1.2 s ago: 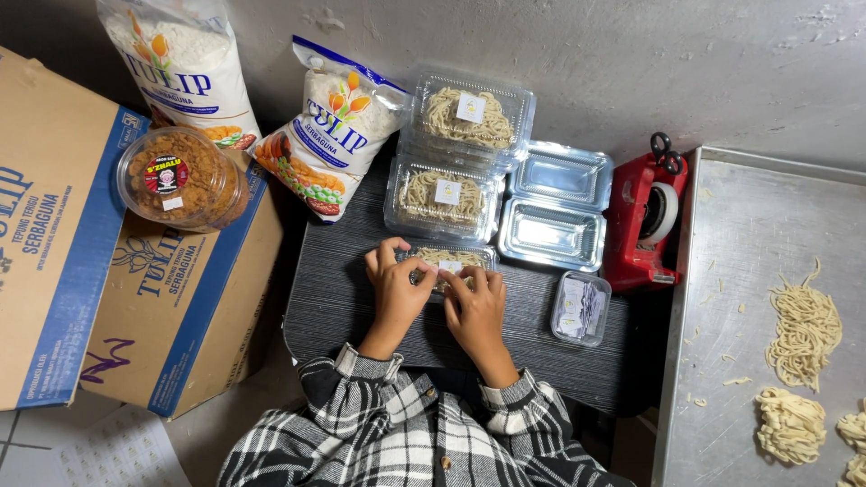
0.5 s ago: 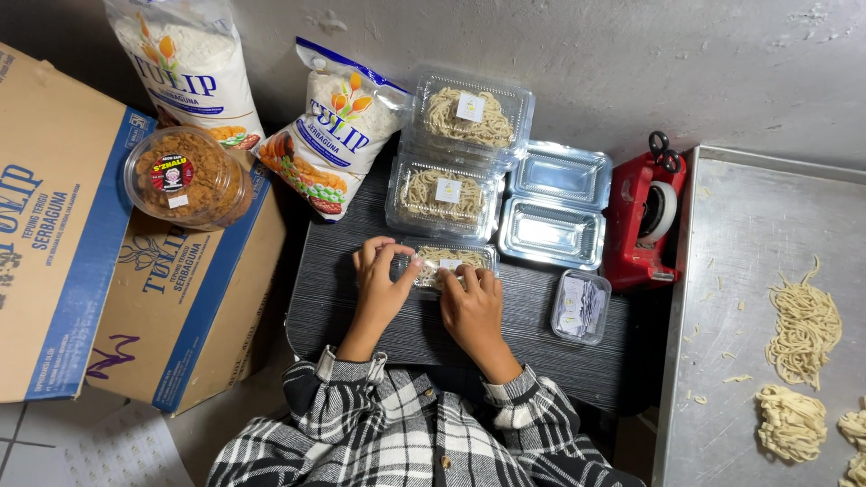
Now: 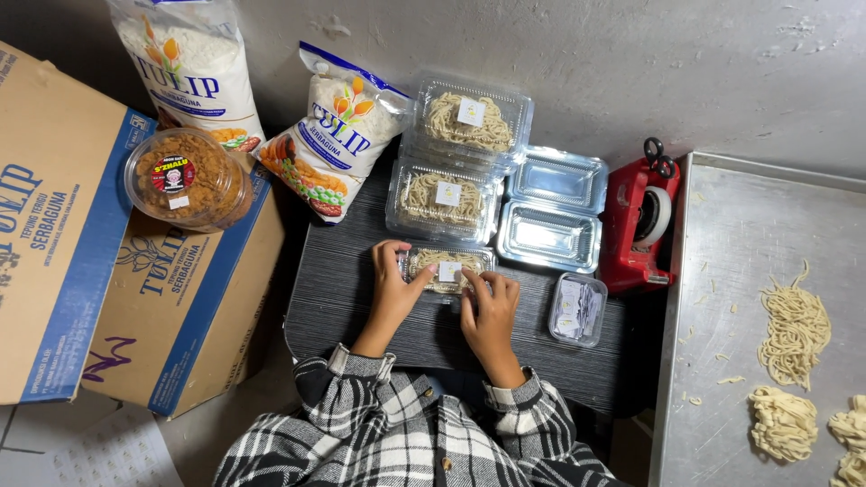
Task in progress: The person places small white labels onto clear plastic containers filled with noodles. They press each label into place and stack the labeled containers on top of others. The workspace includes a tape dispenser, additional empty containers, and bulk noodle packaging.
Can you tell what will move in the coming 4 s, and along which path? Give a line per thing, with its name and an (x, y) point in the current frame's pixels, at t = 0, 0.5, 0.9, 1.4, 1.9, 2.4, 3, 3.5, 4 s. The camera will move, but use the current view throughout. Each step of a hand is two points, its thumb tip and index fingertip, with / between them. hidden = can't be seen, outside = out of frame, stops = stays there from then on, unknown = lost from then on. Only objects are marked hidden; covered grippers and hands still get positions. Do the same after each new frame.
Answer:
clear plastic noodle container with white label: (448, 272) (449, 273) (450, 272) (448, 273) (447, 274) (445, 280) (449, 273) (456, 205) (457, 193)
left hand: (432, 268)/(408, 249) (432, 269)/(407, 245) (430, 270)/(407, 238) (436, 271)/(408, 241) (434, 274)/(408, 242) (400, 271)/(402, 268) (395, 258)/(394, 258) (402, 187)/(401, 185) (403, 175)/(402, 174)
right hand: (466, 292)/(462, 274) (471, 293)/(473, 278) (472, 291)/(472, 276) (463, 294)/(466, 274) (460, 294)/(459, 280) (491, 289)/(488, 287) (506, 285)/(504, 287) (512, 224)/(511, 224) (515, 211)/(512, 210)

